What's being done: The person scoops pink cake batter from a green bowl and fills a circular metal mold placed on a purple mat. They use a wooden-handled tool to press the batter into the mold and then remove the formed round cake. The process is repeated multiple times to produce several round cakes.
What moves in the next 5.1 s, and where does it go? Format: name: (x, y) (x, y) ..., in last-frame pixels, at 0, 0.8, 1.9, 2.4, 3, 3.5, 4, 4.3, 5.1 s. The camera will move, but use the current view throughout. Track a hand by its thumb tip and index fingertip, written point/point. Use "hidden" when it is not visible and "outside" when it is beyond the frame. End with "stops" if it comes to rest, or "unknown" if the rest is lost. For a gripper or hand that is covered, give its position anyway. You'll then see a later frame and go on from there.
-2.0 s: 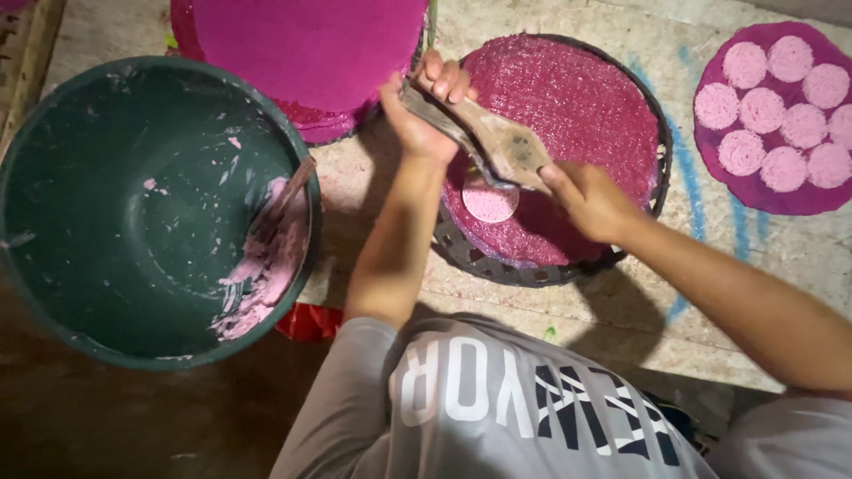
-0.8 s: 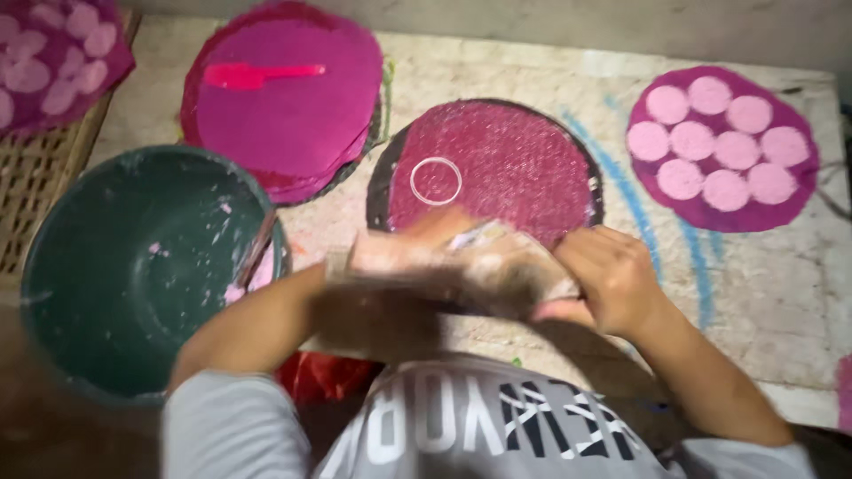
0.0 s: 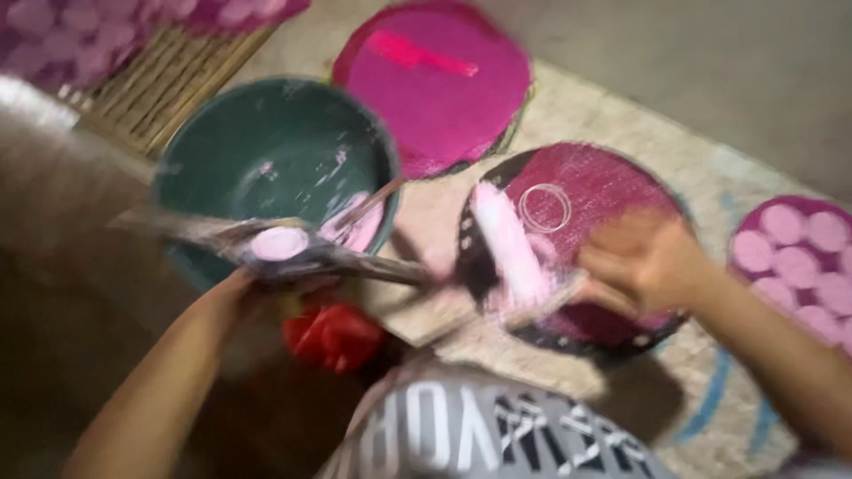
wooden-handled batter press: (306, 253) (223, 248) (220, 225) (298, 199) (292, 188) (268, 196) (275, 200) (278, 199) (249, 186)
wooden batter spatula: (359, 210) (388, 203) (374, 259) (407, 168) (385, 182) (394, 164) (383, 194) (367, 187) (382, 186)
left hand: (425, 335)/(440, 322) (270, 259)/(257, 246) (267, 224)/(235, 195) (298, 226)/(285, 174) (291, 216)/(272, 164) (288, 216)/(282, 192) (295, 223)/(290, 208) (297, 228)/(286, 190) (264, 204)/(257, 188)
right hand: (578, 291)/(586, 262) (393, 203)/(360, 193) (366, 274)/(354, 257) (393, 168)/(358, 158) (326, 202)/(309, 185) (367, 171)/(337, 155) (380, 204)/(339, 179) (334, 206)/(317, 189) (377, 208)/(346, 189)

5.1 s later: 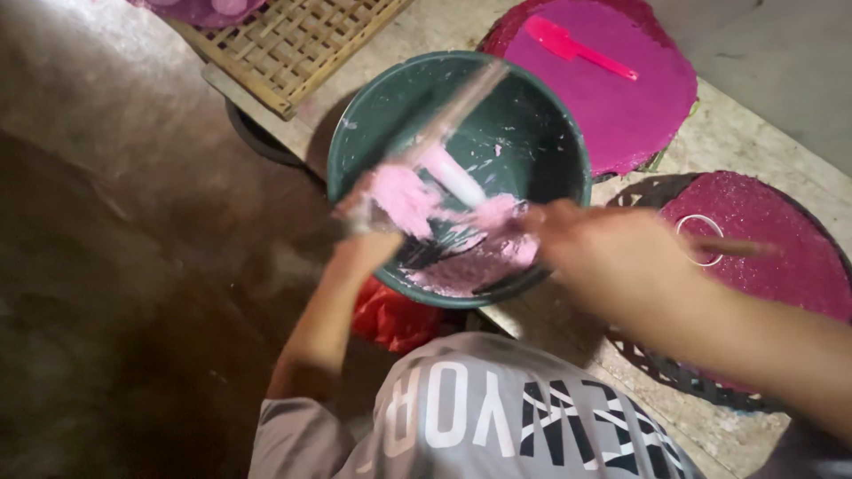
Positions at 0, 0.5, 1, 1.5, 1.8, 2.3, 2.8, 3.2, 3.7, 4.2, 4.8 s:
wooden-handled batter press: (399, 186) (386, 149) (396, 140) (537, 218) (655, 334) (690, 368) (808, 370) (848, 392) (849, 399) (751, 360) (772, 323)
white ring mold: (699, 239) (699, 239) (699, 239) (699, 239) (699, 239) (699, 239) (699, 239) (699, 239) (717, 306) (690, 309) (690, 309)
wooden batter spatula: (559, 226) (446, 242) (463, 222) (540, 262) stops
black woven tray with purple mat: (735, 290) (735, 290) (735, 290) (735, 290) (735, 290) (735, 290) (705, 308) (700, 299) (728, 298) stops
left hand: (410, 208)/(405, 189) (402, 158)/(388, 123) (415, 172)/(389, 120) (498, 283)/(508, 284) (575, 331)/(596, 309) (663, 404)/(692, 379) (622, 216)/(607, 188) (591, 321)/(576, 293) (649, 334)/(661, 263) (711, 221)/(768, 245) (704, 229)/(725, 209)
right hand: (574, 258)/(537, 228) (493, 269)/(476, 238) (500, 249)/(488, 224) (633, 238)/(632, 159) (810, 368)/outside (739, 425)/(820, 360) (758, 453)/(746, 390) (788, 460)/(778, 399) (795, 469)/(772, 410) (811, 437)/(705, 420) (835, 358)/(769, 387)

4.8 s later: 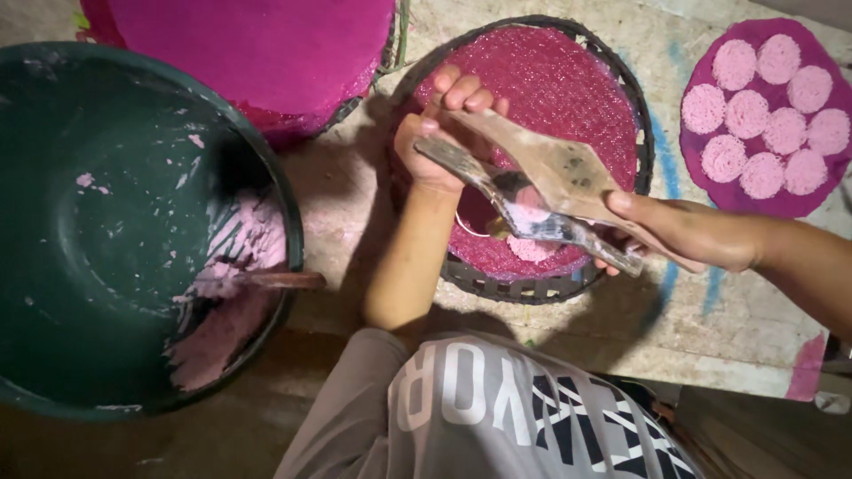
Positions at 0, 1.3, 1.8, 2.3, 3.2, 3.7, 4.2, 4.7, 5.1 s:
wooden-handled batter press: (546, 193) (500, 188) (499, 164) (585, 175) (694, 237) (655, 232) (496, 222) (452, 195) (451, 175)
white ring mold: (482, 210) (482, 210) (482, 210) (480, 214) (436, 185) (450, 212) (441, 214) stops
left hand: (428, 128)/(437, 90) (394, 107)/(416, 102) (385, 89)/(409, 80) (481, 229)/(468, 152) (423, 217)/(427, 192) (451, 246)/(455, 239) (340, 134)/(391, 132) (306, 140)/(344, 154) (314, 104)/(344, 129)
right hand: (613, 198)/(587, 237) (548, 199)/(562, 261) (543, 180)/(564, 227) (642, 259)/(577, 251) (728, 317)/(639, 263) (688, 310)/(611, 258) (547, 216)/(539, 259) (493, 199)/(524, 237) (493, 187)/(507, 191)

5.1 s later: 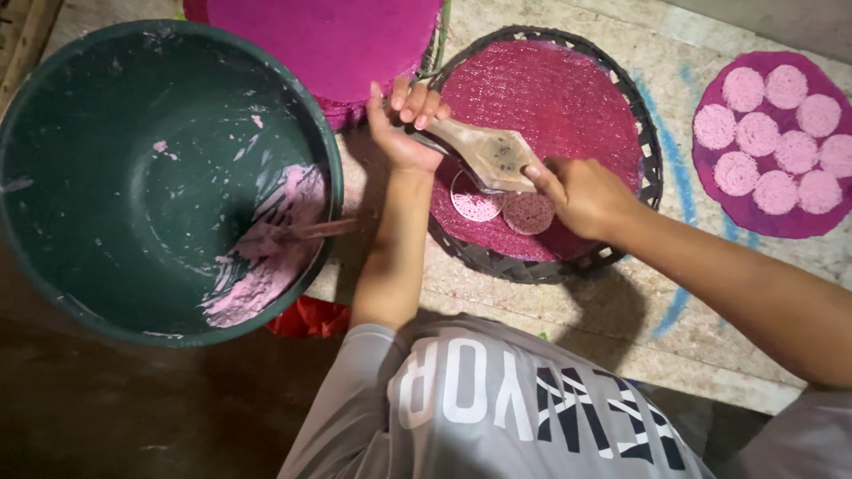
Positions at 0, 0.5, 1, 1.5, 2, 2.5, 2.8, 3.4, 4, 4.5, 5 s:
wooden-handled batter press: (490, 157) (501, 166) (485, 156) (589, 160) (668, 197) (510, 449) outside (173, 354) outside (141, 288) (127, 284)
white ring mold: (477, 194) (477, 194) (477, 194) (485, 201) (484, 145) (468, 134) stops
wooden batter spatula: (306, 232) (306, 232) (306, 232) (306, 232) (306, 232) (306, 232) (306, 232) (306, 232) (265, 228) (211, 272) (143, 330)
left hand: (372, 85)/(396, 109) (389, 97)/(410, 119) (372, 82)/(397, 104) (483, 237)/(482, 164) (532, 205)/(541, 97) (490, 459)/(499, 432) (390, 438)/(428, 411) (176, 396)/(199, 374) (41, 299)/outside (173, 288)/(123, 251) (157, 303)/(128, 271)
right hand: (530, 168)/(541, 178) (542, 170)/(563, 211) (527, 164)/(542, 189) (642, 216)/(588, 212) (683, 277)/(638, 270) (599, 464)/(615, 374) outside/(517, 469) (228, 269)/(187, 256) (314, 222)/(311, 197) (262, 280)/(237, 271) (226, 321)/(154, 300)

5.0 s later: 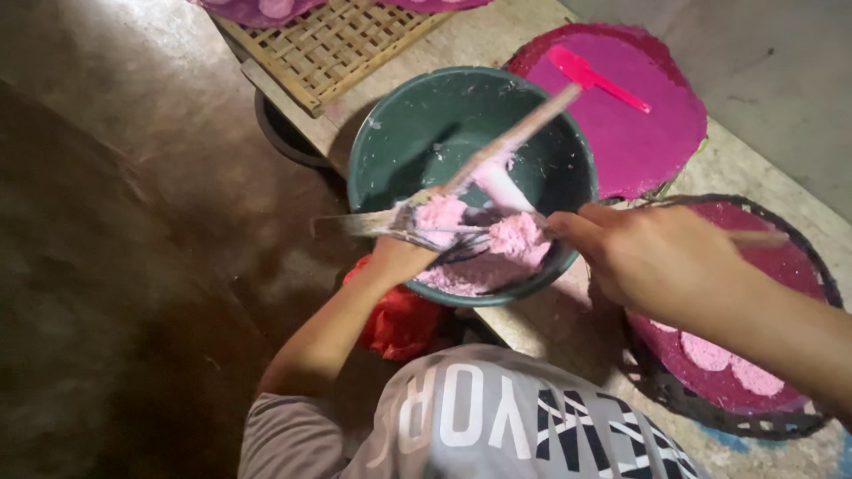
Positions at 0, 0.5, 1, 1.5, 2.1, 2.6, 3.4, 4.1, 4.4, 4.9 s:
wooden-handled batter press: (437, 206) (427, 211) (414, 202) (418, 200) (404, 167) (421, 144) (404, 166) (487, 207) (625, 326) (659, 410)
wooden batter spatula: (546, 230) (526, 236) (519, 228) (518, 206) (476, 178) (482, 190) (525, 140) (527, 213) (528, 237) (528, 237)
left hand: (448, 229)/(439, 199) (444, 235)/(448, 217) (429, 210)/(421, 185) (429, 208)/(423, 181) (408, 173)/(393, 152) (431, 164)/(410, 135) (396, 221)/(402, 176) (458, 277)/(476, 260) (561, 357)/(577, 334) (649, 421)/(650, 397)
right hand: (604, 255)/(555, 217) (560, 273)/(536, 238) (547, 258)/(517, 224) (555, 231)/(517, 198) (522, 219)/(500, 174) (510, 216)/(495, 195) (572, 166)/(559, 140) (544, 249)/(544, 195) (773, 340)/(790, 221) (695, 446)/(737, 399)

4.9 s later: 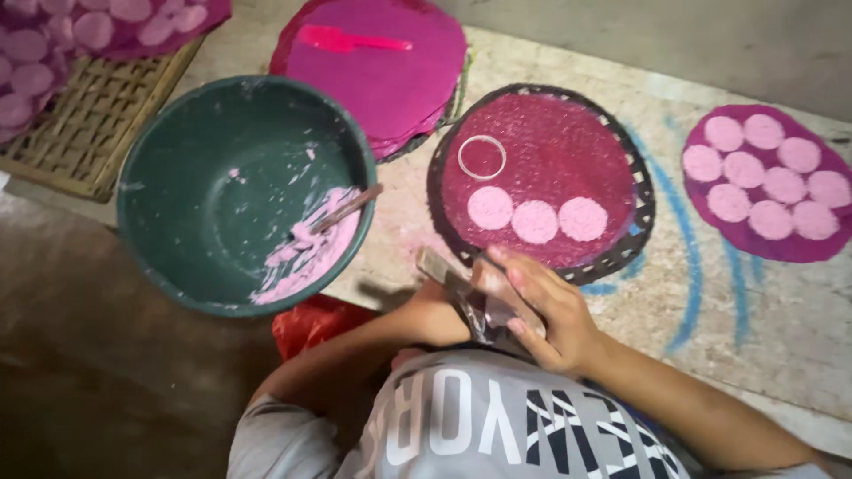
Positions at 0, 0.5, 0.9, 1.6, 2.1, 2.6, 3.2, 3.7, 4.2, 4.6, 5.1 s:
wooden-handled batter press: (490, 299) (610, 222) (642, 224) (589, 201) (545, 181) (511, 178) (495, 163) (506, 160) (512, 159) (612, 164) (613, 171)
white ring mold: (482, 157) (482, 157) (482, 157) (489, 198) (490, 196) (490, 196) (490, 196) (490, 196) (490, 196) (497, 203) (482, 162)
black woven tray with purple mat: (541, 186) (547, 173) (538, 174) (540, 153) stops
left hand: (501, 310)/(502, 288) (468, 145)/(445, 115) (455, 214)/(432, 190) (496, 213)/(491, 172) (445, 127)/(458, 114) (425, 128)/(434, 128) (412, 111)/(429, 112) (429, 112)/(446, 109) (424, 100)/(460, 101) (493, 241)/(494, 170) (488, 183)/(468, 122)
right hand: (511, 317)/(509, 262) (587, 313)/(580, 273) (610, 298)/(604, 265) (605, 269)/(572, 251) (586, 176)/(575, 232) (548, 179)/(568, 236) (533, 178)/(551, 221) (546, 166)/(561, 212) (552, 186)/(544, 213) (657, 209)/(602, 206) (650, 214)/(599, 211)

